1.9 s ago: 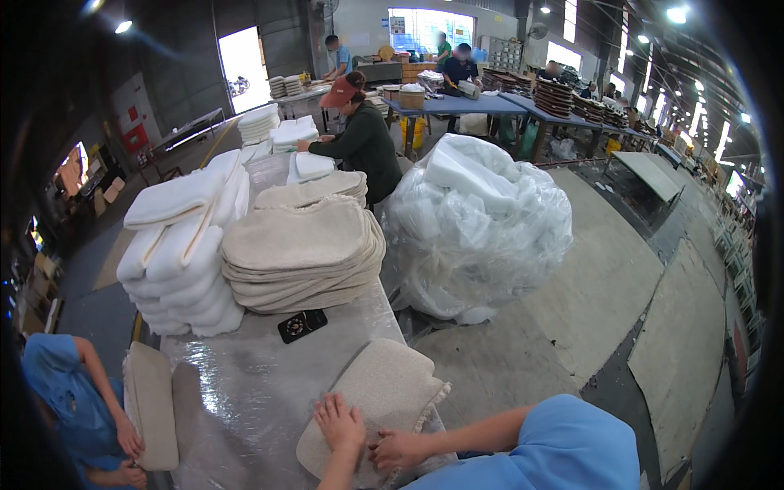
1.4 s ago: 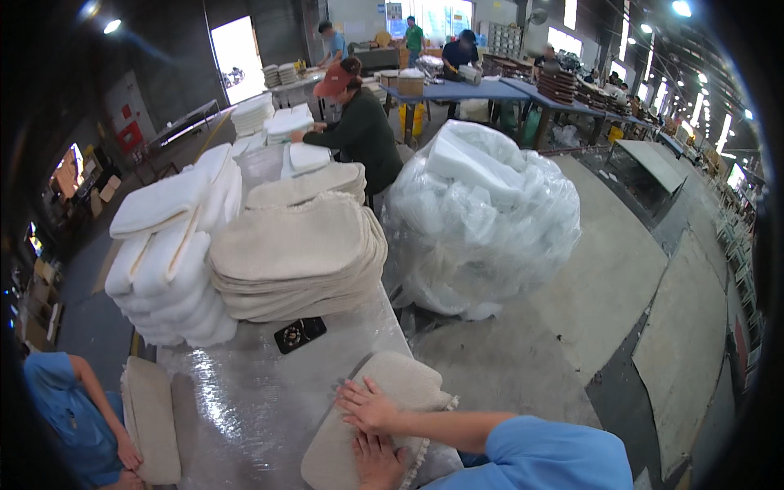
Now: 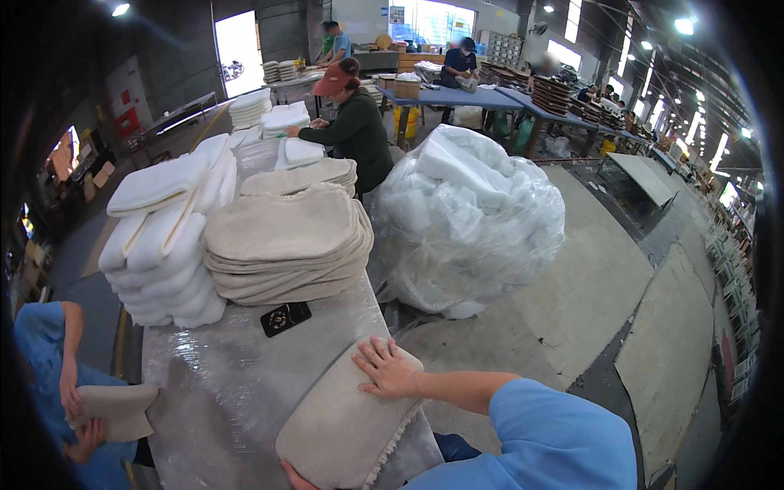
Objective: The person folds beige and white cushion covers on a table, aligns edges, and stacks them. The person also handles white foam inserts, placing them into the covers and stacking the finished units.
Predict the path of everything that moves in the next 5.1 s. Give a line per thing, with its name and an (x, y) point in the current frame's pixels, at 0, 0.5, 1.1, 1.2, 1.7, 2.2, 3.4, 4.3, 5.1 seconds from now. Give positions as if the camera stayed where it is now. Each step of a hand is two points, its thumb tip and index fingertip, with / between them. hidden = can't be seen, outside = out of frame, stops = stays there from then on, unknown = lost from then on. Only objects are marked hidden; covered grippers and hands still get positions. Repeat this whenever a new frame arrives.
beige stuffed cushion: (349, 419) (354, 413) (355, 413) (354, 415) (353, 409) (351, 414) (329, 417) (338, 436) (353, 430)
left hand: (281, 455)/(301, 442) (283, 460)/(301, 443) (298, 455)/(308, 448) (301, 453)/(309, 447) (297, 455)/(304, 445) (294, 454)/(300, 442) outside/(279, 486) outside (337, 482)/(305, 478)
right hand: (360, 386)/(355, 354) (310, 455)/(290, 427) (349, 439)/(340, 427) (342, 396)/(336, 370) (333, 473)/(316, 451) (386, 389)/(384, 361) (385, 360)/(374, 338) (365, 364)/(358, 362) (355, 383)/(352, 352)

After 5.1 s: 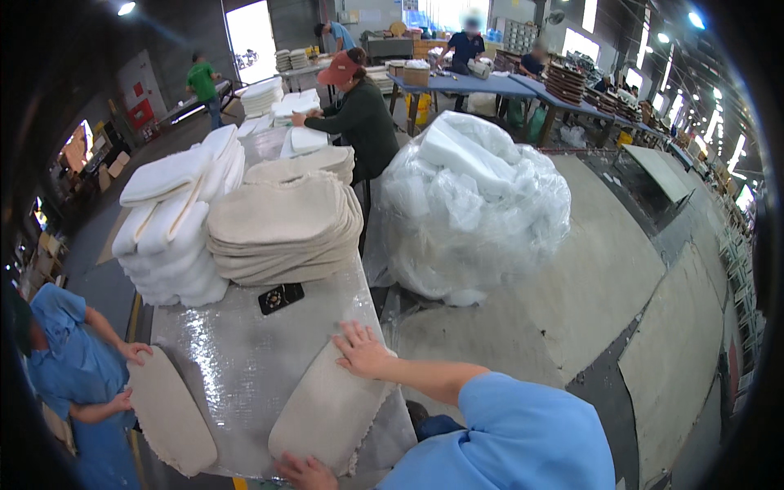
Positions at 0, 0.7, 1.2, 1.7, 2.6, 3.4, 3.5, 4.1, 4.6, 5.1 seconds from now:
beige stuffed cushion: (333, 408) (327, 405) (337, 400) (393, 430) (489, 487) (592, 383) (599, 396) (582, 470) outside outside
left hand: (316, 457)/(287, 451) (329, 452)/(303, 437) (303, 450)/(287, 456) outside outside outside outside outside unknown
right hand: (336, 362)/(335, 332) (343, 373)/(332, 344) (354, 347)/(338, 327) (382, 361)/(374, 351) (558, 441)/(523, 440) (602, 390)/(606, 373) (607, 402)/(613, 388) (599, 471)/(602, 455) outside outside

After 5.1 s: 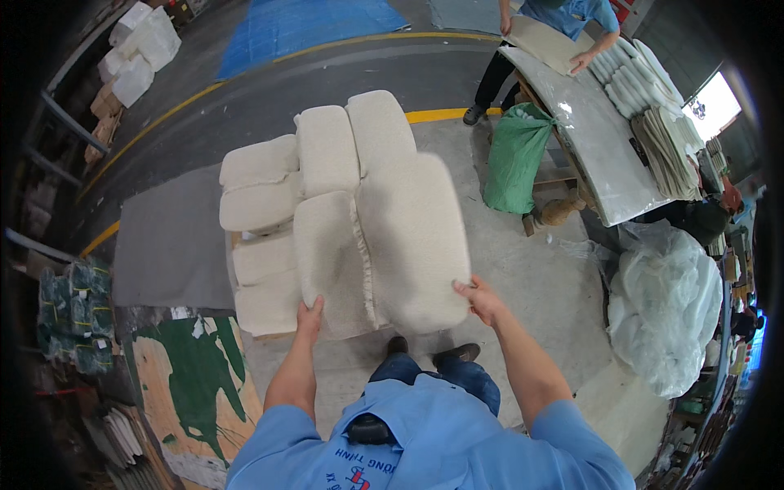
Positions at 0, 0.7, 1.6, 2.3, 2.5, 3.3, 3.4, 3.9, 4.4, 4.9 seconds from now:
beige stuffed cushion: (414, 243) (425, 257) hidden hidden hidden hidden hidden hidden hidden hidden
beige stuffed cushion: (331, 263) (349, 246) hidden hidden hidden hidden hidden hidden hidden hidden
white foam insert: (655, 67) (655, 67) (655, 67) (655, 67) (655, 67) (657, 68) (657, 69) (659, 102) (611, 183) (612, 177)
left hand: (324, 287)/(313, 290) (417, 272)/(411, 244) (629, 252)/(624, 252) (626, 196)/(617, 194) (634, 166)/(625, 160) unknown
right hand: (452, 284)/(458, 278) (518, 415)/(518, 419) (601, 364)/(597, 368) (684, 175)/(676, 168) (684, 118)/(676, 113) (669, 77)/(667, 85) (668, 76)/(666, 83) (683, 139)/(676, 136) (642, 211)/(634, 206) (627, 188)/(636, 176)

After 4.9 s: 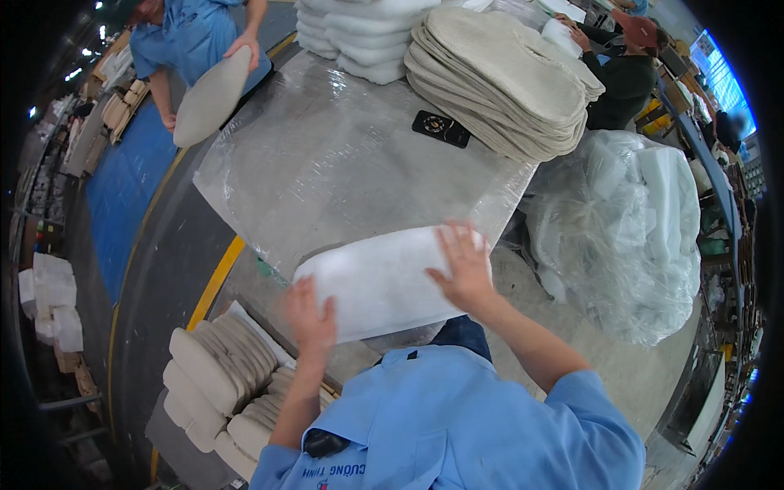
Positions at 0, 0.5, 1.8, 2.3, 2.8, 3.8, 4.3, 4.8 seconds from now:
white foam insert: (390, 282) (394, 280) (398, 279) (402, 275) (394, 271) (416, 279) (409, 282) (406, 289)
left hand: (330, 301)/(307, 275) (359, 273)/(344, 246) (303, 259)/(304, 258) (311, 255)/(308, 252) (298, 261)/(290, 255) (456, 262)/(447, 236) (470, 267)/(458, 237) (404, 263)/(385, 242)
right hand: (429, 271)/(441, 227) (371, 288)/(372, 249) (479, 228)/(469, 242) (482, 216)/(467, 233) (539, 275)/(517, 284) (527, 264)/(514, 270) (479, 247)/(466, 254) (454, 286)/(444, 274)

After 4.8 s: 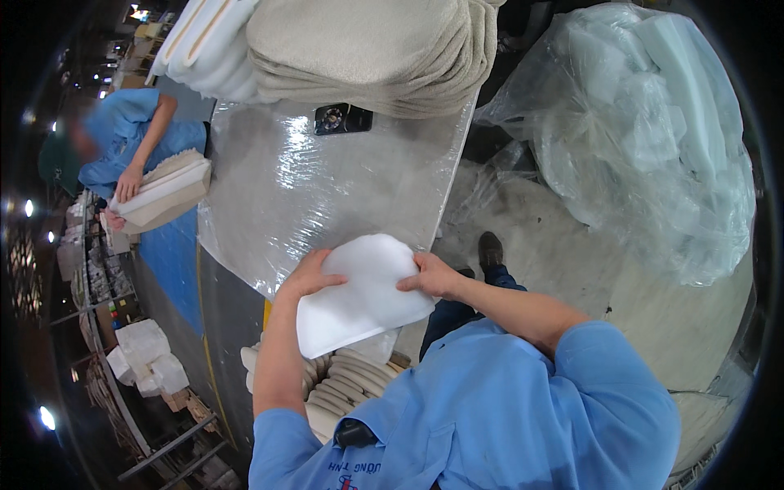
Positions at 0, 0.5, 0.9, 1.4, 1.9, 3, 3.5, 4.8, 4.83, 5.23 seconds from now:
white foam insert: (361, 294) (385, 297) (376, 319) (378, 319) (376, 320) (352, 278) (349, 276) (352, 289) stops
left hand: (346, 276)/(334, 254) (365, 342)/(351, 317) (382, 346)/(374, 309) (380, 346)/(377, 310) (380, 350)/(378, 312) (427, 258)/(392, 223) (407, 262)/(369, 224) (349, 305)/(320, 305) (355, 306)/(326, 301) (313, 332)/(309, 320)
right hand: (396, 287)/(394, 271) (421, 269)/(404, 245) (423, 290)/(402, 272) (411, 211)/(388, 228) (409, 201)/(409, 207) (405, 231)/(419, 224) (408, 252)/(420, 250) (388, 254)/(408, 258) (385, 255)/(404, 260) (309, 314)/(325, 329)

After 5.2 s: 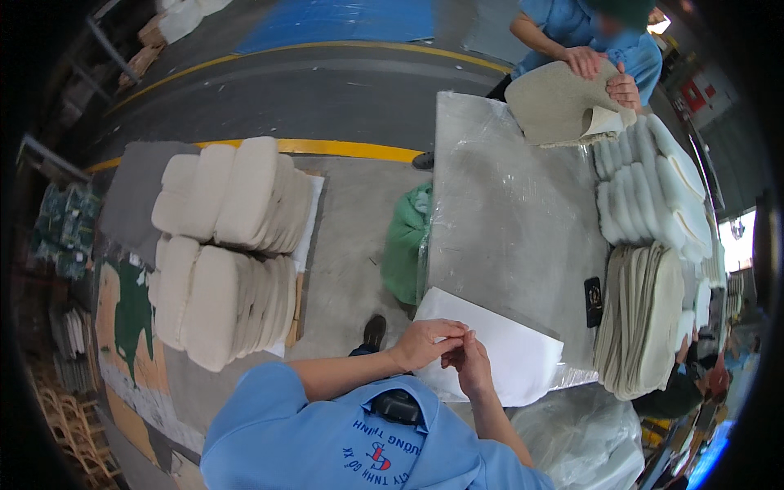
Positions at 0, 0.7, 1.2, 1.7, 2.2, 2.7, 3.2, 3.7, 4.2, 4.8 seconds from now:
white foam insert: (490, 349) (490, 349) (490, 349) (487, 343) (491, 378) (476, 348) (462, 331) stops
left hand: (459, 344)/(468, 333) (420, 212)/(423, 206) (391, 236)/(387, 234) (424, 291)/(422, 280) (430, 333)/(427, 327) (417, 309)/(413, 310) (420, 252)/(417, 239) (597, 289)/(578, 289) (604, 277)/(589, 259) (518, 333)/(507, 310)
right hand: (474, 331)/(448, 342) (509, 420)/(493, 414) (533, 410)/(526, 408) (541, 366)/(537, 365) (563, 400)/(546, 397) (552, 385)/(528, 398) (542, 390)/(521, 389) (545, 431)/(534, 430) (608, 402)/(612, 395) (629, 349)/(630, 344)

